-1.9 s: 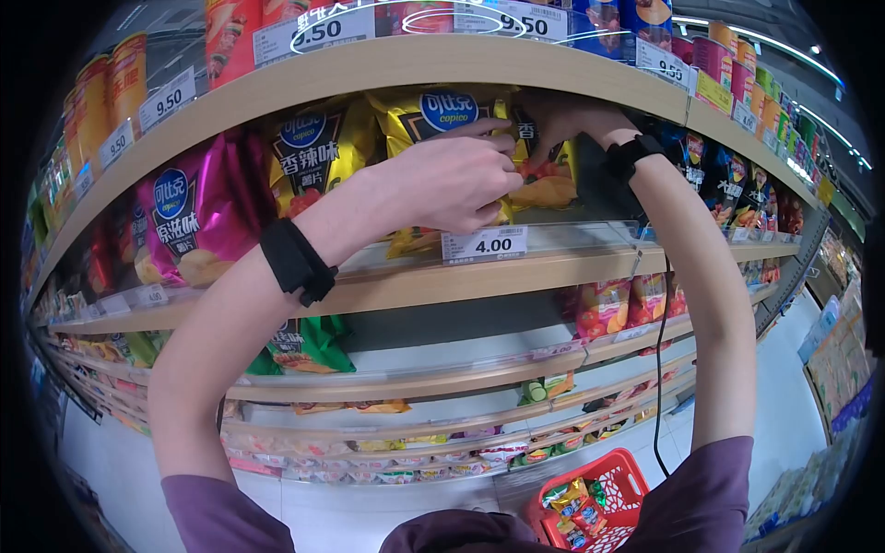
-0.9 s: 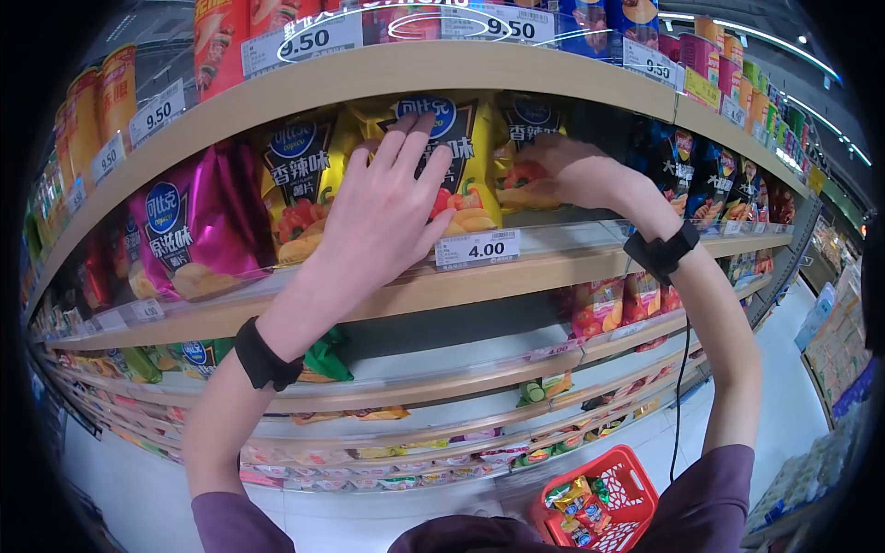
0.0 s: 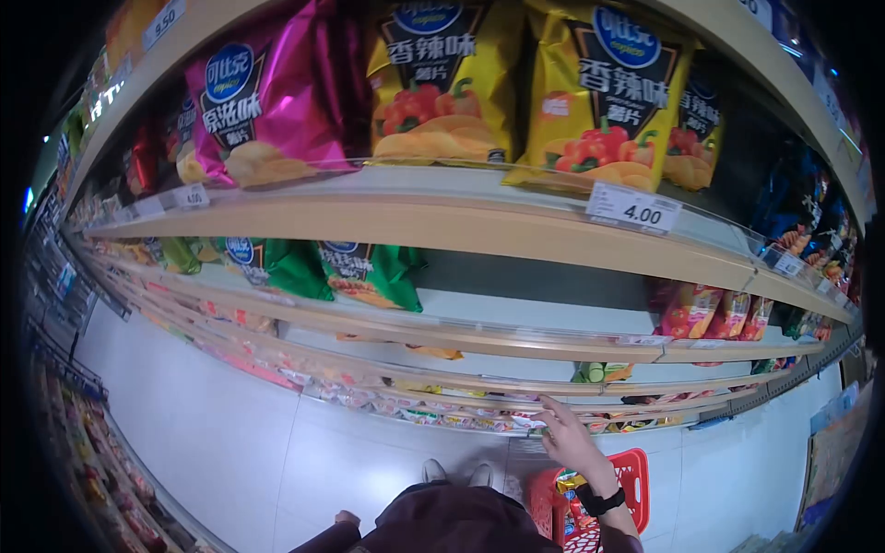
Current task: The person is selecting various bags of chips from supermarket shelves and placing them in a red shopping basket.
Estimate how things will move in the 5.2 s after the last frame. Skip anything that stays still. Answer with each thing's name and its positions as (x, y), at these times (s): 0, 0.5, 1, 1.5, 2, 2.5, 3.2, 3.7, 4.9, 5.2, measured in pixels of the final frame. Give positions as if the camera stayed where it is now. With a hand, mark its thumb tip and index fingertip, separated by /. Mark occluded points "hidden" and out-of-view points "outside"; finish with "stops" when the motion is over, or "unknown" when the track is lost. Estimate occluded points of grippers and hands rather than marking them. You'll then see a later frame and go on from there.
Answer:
red shopping basket: (592, 500) (592, 500) (587, 493) (587, 511) (589, 520) (580, 522) (561, 532) (533, 552) (539, 535) (537, 526)
magenta Copico chip bag: hidden hidden hidden hidden hidden outside outside outside (547, 544) (531, 535)
left hand: (358, 521)/(357, 521) (383, 488)/(387, 489) (391, 467)/(394, 469) (387, 517)/(386, 515) (385, 550)/(381, 547) outside outside outside/(473, 540) outside outside
right hand: (538, 433)/(538, 418) (531, 512)/(545, 503) (545, 500)/(549, 498) (543, 500)/(550, 493) (541, 521)/(567, 502) outside outside outside (519, 547)/(514, 548) (500, 541)/(499, 547)

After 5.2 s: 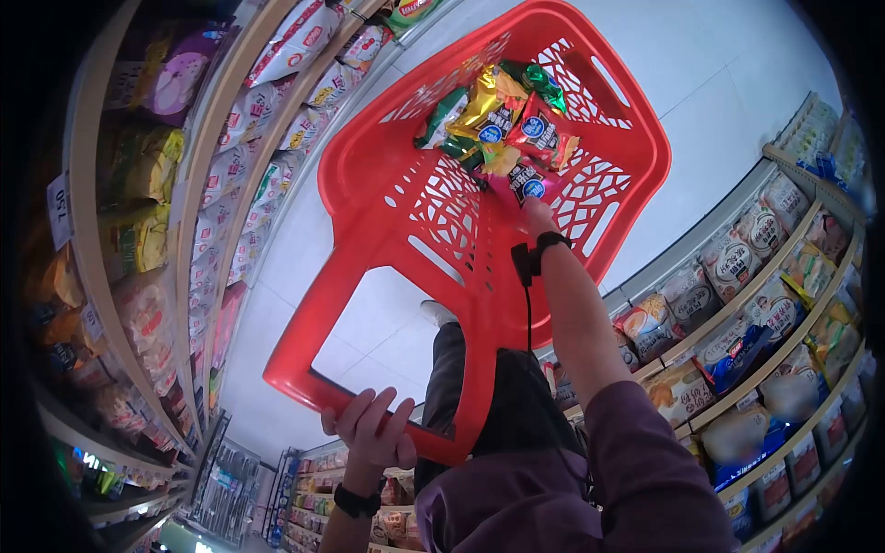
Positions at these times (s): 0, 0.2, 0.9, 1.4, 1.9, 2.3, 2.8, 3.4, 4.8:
red shopping basket: (487, 187) (481, 182) (470, 185) (473, 220) (473, 297) stops
magenta Copico chip bag: (523, 180) (519, 178) (500, 172) (474, 236) outside outside outside stops
left hand: (404, 436)/(405, 404) (404, 442)/(408, 410) (408, 445)/(410, 418) (403, 433)/(410, 404) (377, 491)/(357, 480) (328, 493)/(311, 475) outside/(288, 545) outside outside
right hand: (512, 197)/(524, 201) (522, 187)/(529, 198) (519, 182)/(521, 199) (500, 199)/(511, 207) (574, 480)/(583, 480) outside outside outside outside

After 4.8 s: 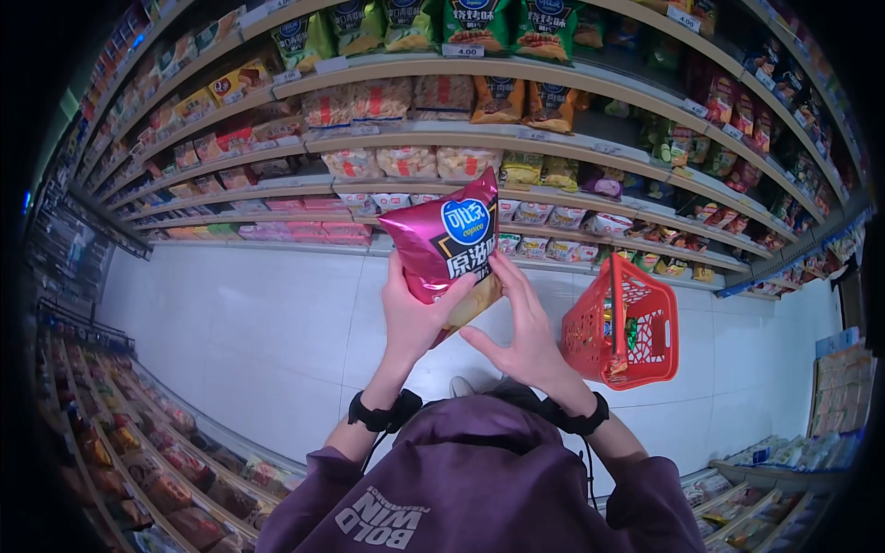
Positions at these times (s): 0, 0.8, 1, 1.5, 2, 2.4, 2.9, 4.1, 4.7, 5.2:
red shopping basket: (622, 325) (622, 325) (622, 325) (622, 325) (622, 325) (622, 325) (622, 325) (630, 295) (610, 282) (581, 281)
magenta Copico chip bag: (448, 254) (486, 270) (492, 272) (486, 292) (457, 266) (509, 274) (482, 287) (461, 220) (438, 165) (377, 159)
left hand: (462, 277)/(433, 244) (487, 311)/(467, 261) (496, 317)/(475, 262) (484, 303)/(474, 266) (478, 291)/(440, 251) (478, 295)/(477, 271) (478, 309)/(470, 275) (465, 226)/(456, 226) (438, 174)/(436, 170) (371, 167)/(374, 164)
right hand: (466, 332)/(499, 262) (510, 290)/(518, 250) (501, 303)/(517, 251) (508, 288)/(511, 259) (489, 305)/(526, 248) (504, 302)/(519, 266) (514, 295)/(509, 271) (599, 275)/(607, 277) (592, 270)/(603, 270) (573, 262)/(584, 260)

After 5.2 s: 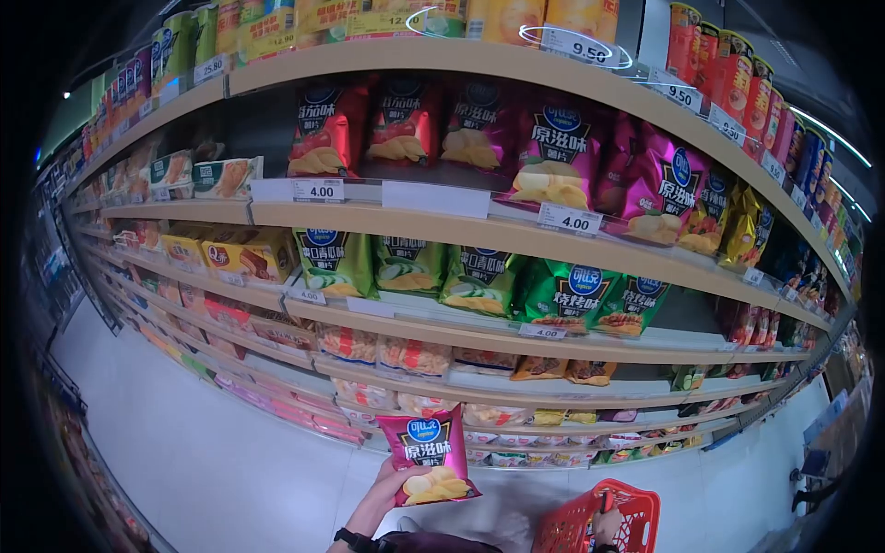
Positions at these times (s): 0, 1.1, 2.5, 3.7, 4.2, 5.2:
magenta Copico chip bag: (429, 455) (426, 409) (413, 440) (397, 420) (397, 435) (413, 435)
left hand: (427, 471)/(422, 455) (416, 434)/(411, 405) (395, 457)/(383, 400) (390, 462)/(373, 400) (385, 441)/(387, 417) (386, 438)/(368, 394)
right hand: (600, 512)/(608, 507) (452, 442)/(467, 407) (422, 459)/(435, 413) (393, 452)/(418, 410) (414, 426)/(425, 401) (444, 426)/(418, 424)

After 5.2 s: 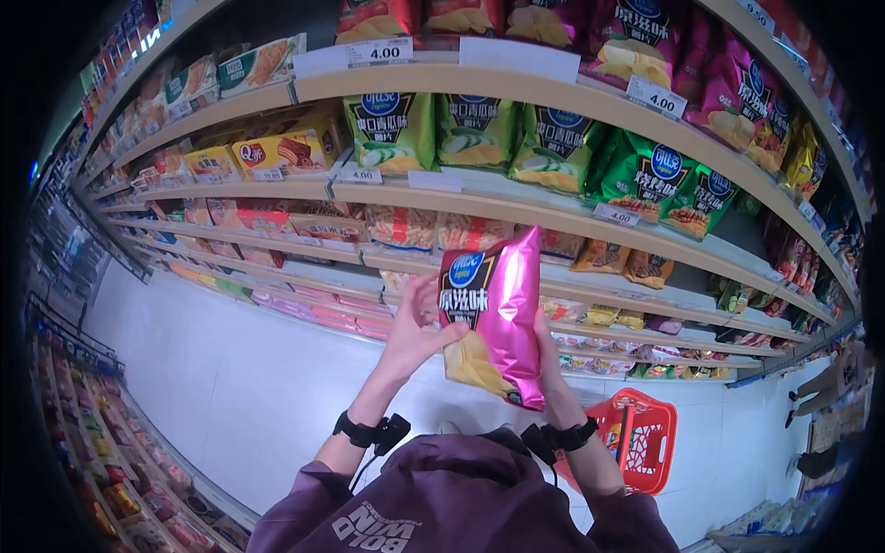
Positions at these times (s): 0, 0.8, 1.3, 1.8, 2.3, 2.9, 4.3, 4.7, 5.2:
magenta Copico chip bag: (494, 318) (486, 350) (478, 305) (532, 298) (528, 108) outside (542, 9) (547, 8) outside
left hand: (463, 322)/(439, 273) (491, 361)/(482, 337) (478, 329)/(465, 302) (536, 322)/(522, 288) (493, 109)/(481, 99) outside (533, 9)/outside (526, 3)/outside (609, 47)/(582, 32)
right hand: (533, 305)/(496, 306) (494, 370)/(507, 335) (494, 325)/(501, 291) (542, 329)/(547, 295) (534, 336)/(530, 311) (531, 350)/(525, 335) (523, 358)/(516, 342) (532, 354)/(527, 338) (690, 94)/(698, 79)

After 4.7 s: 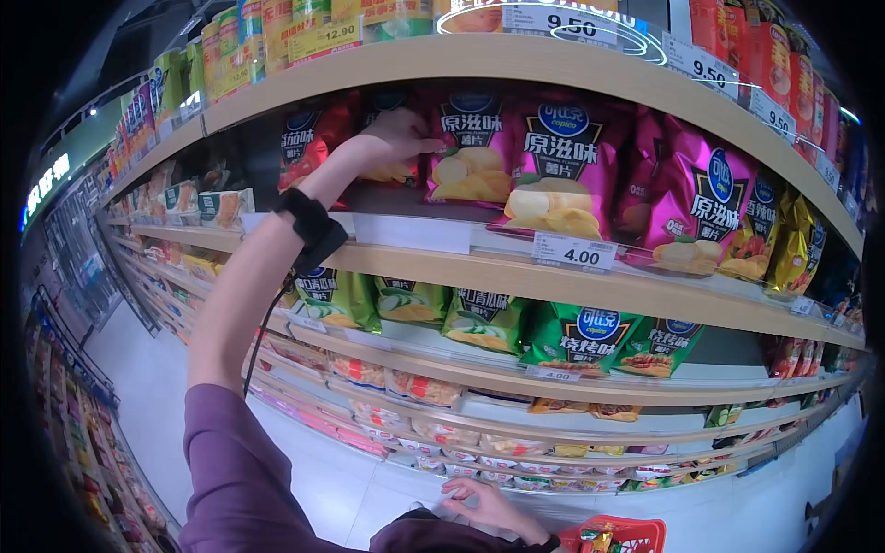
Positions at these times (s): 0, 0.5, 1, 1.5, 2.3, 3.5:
left hand: (439, 148)/(425, 142) (517, 194)/(497, 174) (540, 211)/(506, 168) (529, 185)/(515, 134) (533, 196)/(563, 138) (452, 169)/(452, 119)
right hand: (449, 504)/(448, 489) (600, 250)/(617, 220) (585, 201)/(616, 168) (583, 204)/(599, 177) (710, 209)/(723, 172) (583, 237)/(583, 192)

